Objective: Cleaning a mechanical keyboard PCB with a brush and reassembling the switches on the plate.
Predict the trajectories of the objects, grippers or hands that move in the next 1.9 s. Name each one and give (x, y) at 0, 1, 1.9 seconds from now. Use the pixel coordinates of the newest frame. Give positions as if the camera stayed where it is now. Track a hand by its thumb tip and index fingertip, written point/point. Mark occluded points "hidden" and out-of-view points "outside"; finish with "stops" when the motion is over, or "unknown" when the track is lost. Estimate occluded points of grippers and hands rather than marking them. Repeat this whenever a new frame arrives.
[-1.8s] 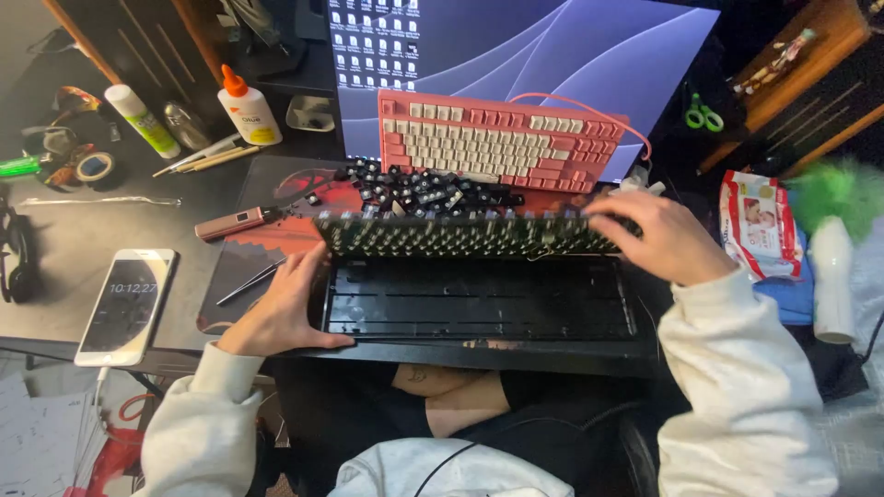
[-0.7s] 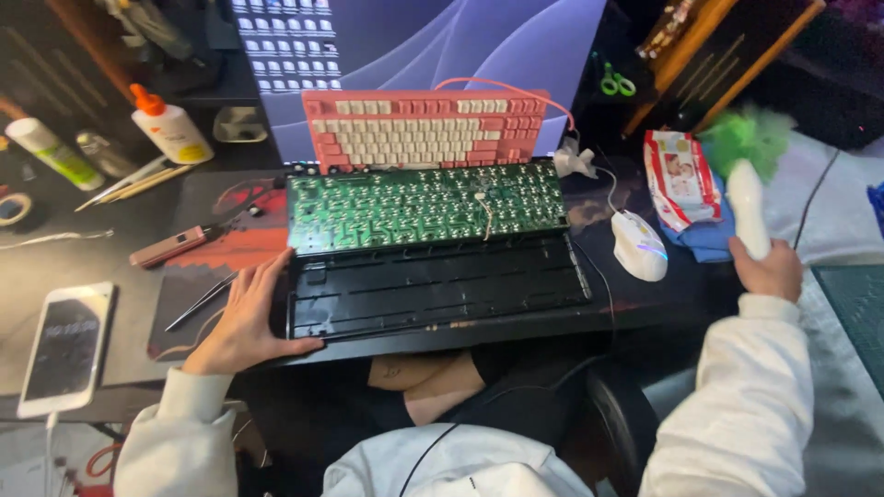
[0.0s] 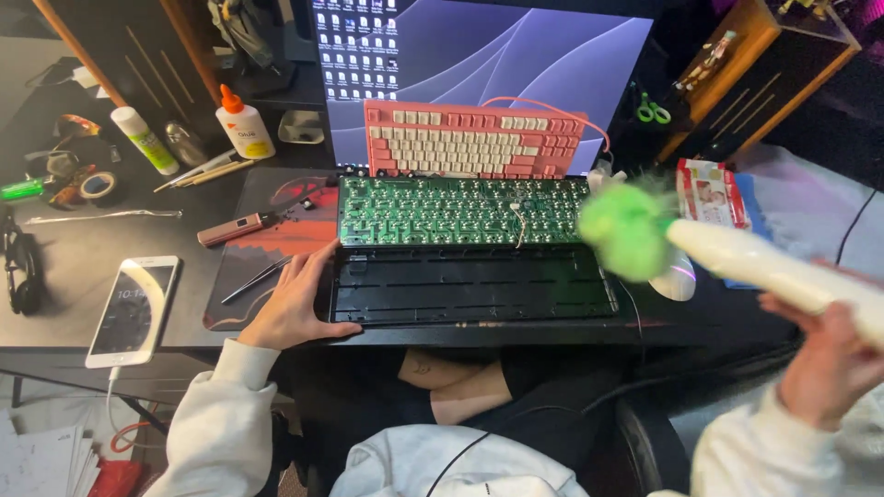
green duster with white handle: (739, 258) (601, 355) (637, 293)
right hand: (835, 298)/(835, 280) (686, 387)/(669, 355) (605, 337)/(651, 318)

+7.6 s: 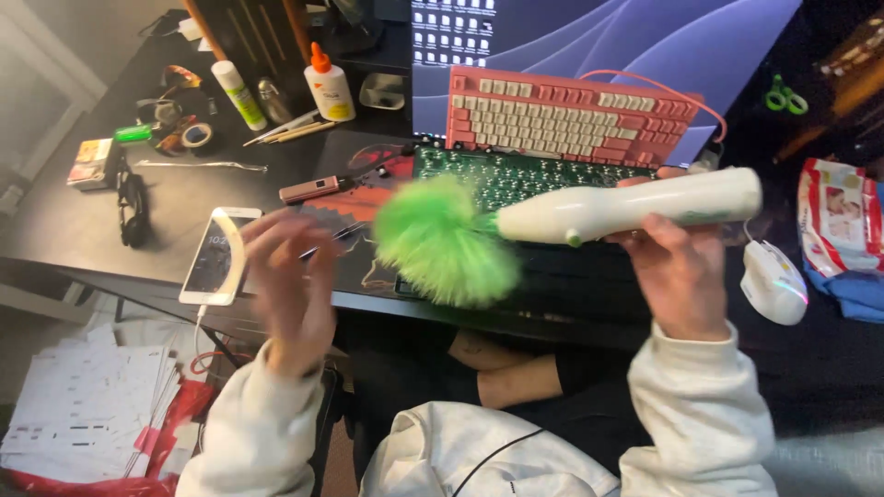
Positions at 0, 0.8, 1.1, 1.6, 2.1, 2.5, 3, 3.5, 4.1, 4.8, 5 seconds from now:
green duster with white handle: (569, 217) (428, 224) (474, 220) (474, 240) (500, 238) (472, 252) (431, 258) (440, 258) (521, 260) (605, 265) (667, 262)
left hand: (322, 258)/(297, 238) (369, 246)/(376, 244) (346, 242)/(362, 247) (336, 240)/(350, 243) (337, 240)/(352, 244) (336, 243)/(354, 243) (337, 242)/(353, 244) (339, 243)/(355, 245) (343, 243)/(359, 247) (354, 245)/(368, 251) (355, 246)/(369, 249)
right hand: (650, 216)/(661, 179) (414, 259)/(425, 203) (435, 231)/(445, 173) (451, 261)/(473, 208) (466, 254)/(488, 212) (457, 269)/(473, 233) (440, 292)/(445, 240) (450, 291)/(446, 247) (505, 290)/(510, 246) (607, 295)/(601, 252) (655, 284)/(666, 241)

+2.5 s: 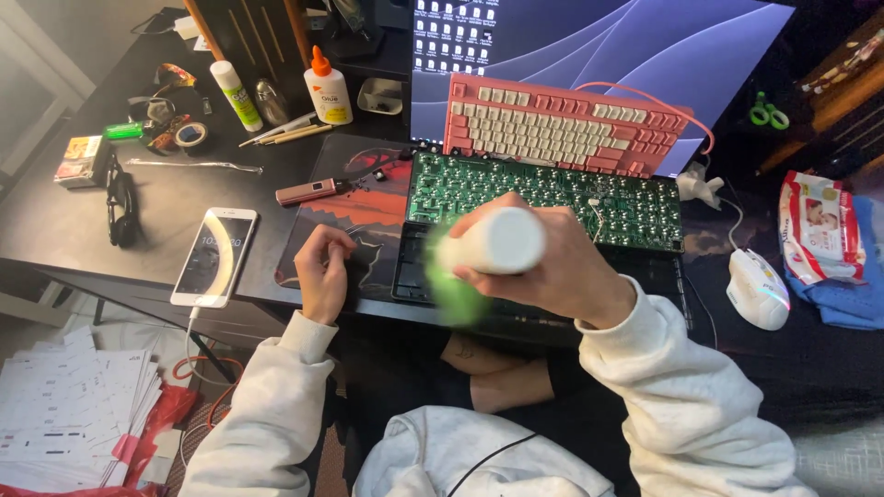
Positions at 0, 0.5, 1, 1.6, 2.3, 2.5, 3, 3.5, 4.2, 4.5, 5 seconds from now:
green duster with white handle: (477, 255) (437, 261) (446, 260) (524, 264) (605, 271) (664, 269) (645, 260) (689, 267) (697, 275) (588, 274) (424, 275)
left hand: (335, 245)/(353, 246) (335, 245)/(351, 247) (337, 246)/(354, 248) (341, 246)/(358, 250) (353, 249)/(367, 254) (353, 249)/(367, 253) (355, 249)/(369, 254) (357, 252)/(371, 257) (361, 256)/(372, 261) (368, 262)/(377, 271) (365, 268)/(375, 283)
right hand: (461, 272)/(478, 236) (445, 294)/(450, 243) (456, 293)/(452, 249) (509, 293)/(514, 251) (607, 299)/(602, 257) (652, 290)/(663, 248) (658, 282)/(673, 240) (657, 278)/(688, 249) (661, 275)/(689, 247) (570, 304)/(577, 261) (412, 309)/(402, 265)

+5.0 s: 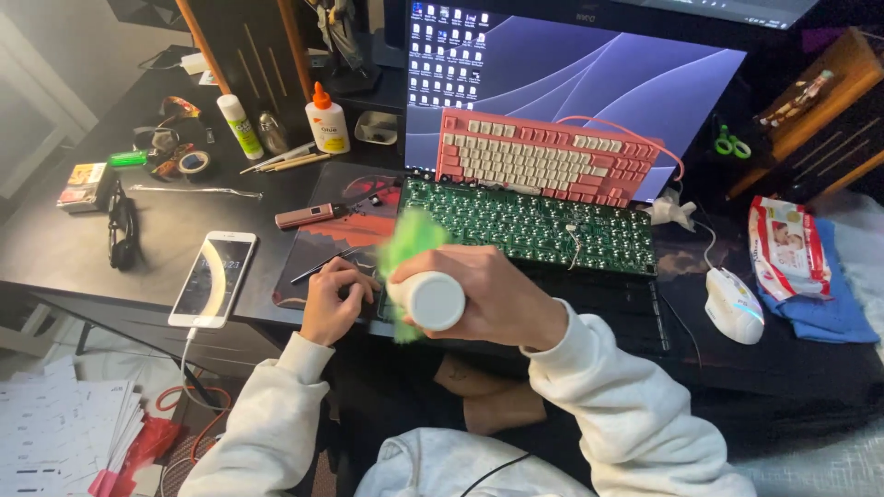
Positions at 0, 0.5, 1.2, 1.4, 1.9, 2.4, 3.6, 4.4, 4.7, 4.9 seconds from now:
green duster with white handle: (420, 287) (461, 204) (480, 210) (519, 209) (571, 214) (655, 232) (595, 211) (543, 265) (776, 255) outside
right hand: (409, 319)/(399, 278) (454, 214)/(465, 181) (468, 218)/(478, 192) (487, 213)/(497, 189) (531, 226)/(544, 195) (628, 231)/(654, 210) (564, 215)/(576, 194) (512, 290)/(516, 248) (741, 303)/(798, 280) (877, 318)/outside

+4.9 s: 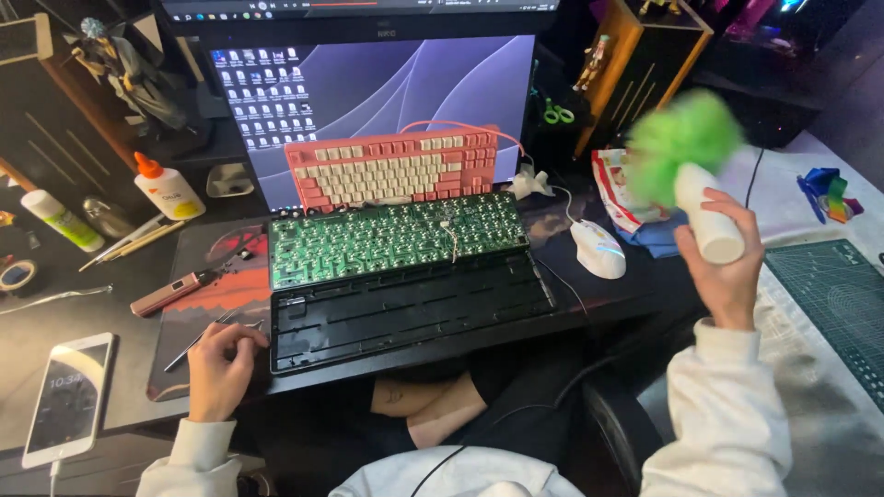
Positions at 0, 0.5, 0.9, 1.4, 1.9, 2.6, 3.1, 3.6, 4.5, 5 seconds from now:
green duster with white handle: (698, 191) (685, 184) hidden hidden hidden (663, 160) stops
left hand: (245, 343)/(265, 347) (250, 329)/(264, 321) (217, 336)/(232, 331) (218, 342)/(232, 344) (209, 329)/(212, 306) (336, 205)/(353, 194) (328, 231)/(329, 219) (340, 244)/(334, 237) (342, 251)/(340, 242) (342, 252)/(340, 242)
right hand: (677, 228)/(704, 209) (679, 238)/(684, 208) (654, 189)/(643, 199) (547, 208)/(549, 200) (544, 187)/(549, 207) (456, 240)/(444, 220) (583, 248)/(577, 228) (589, 250)/(586, 220) stops

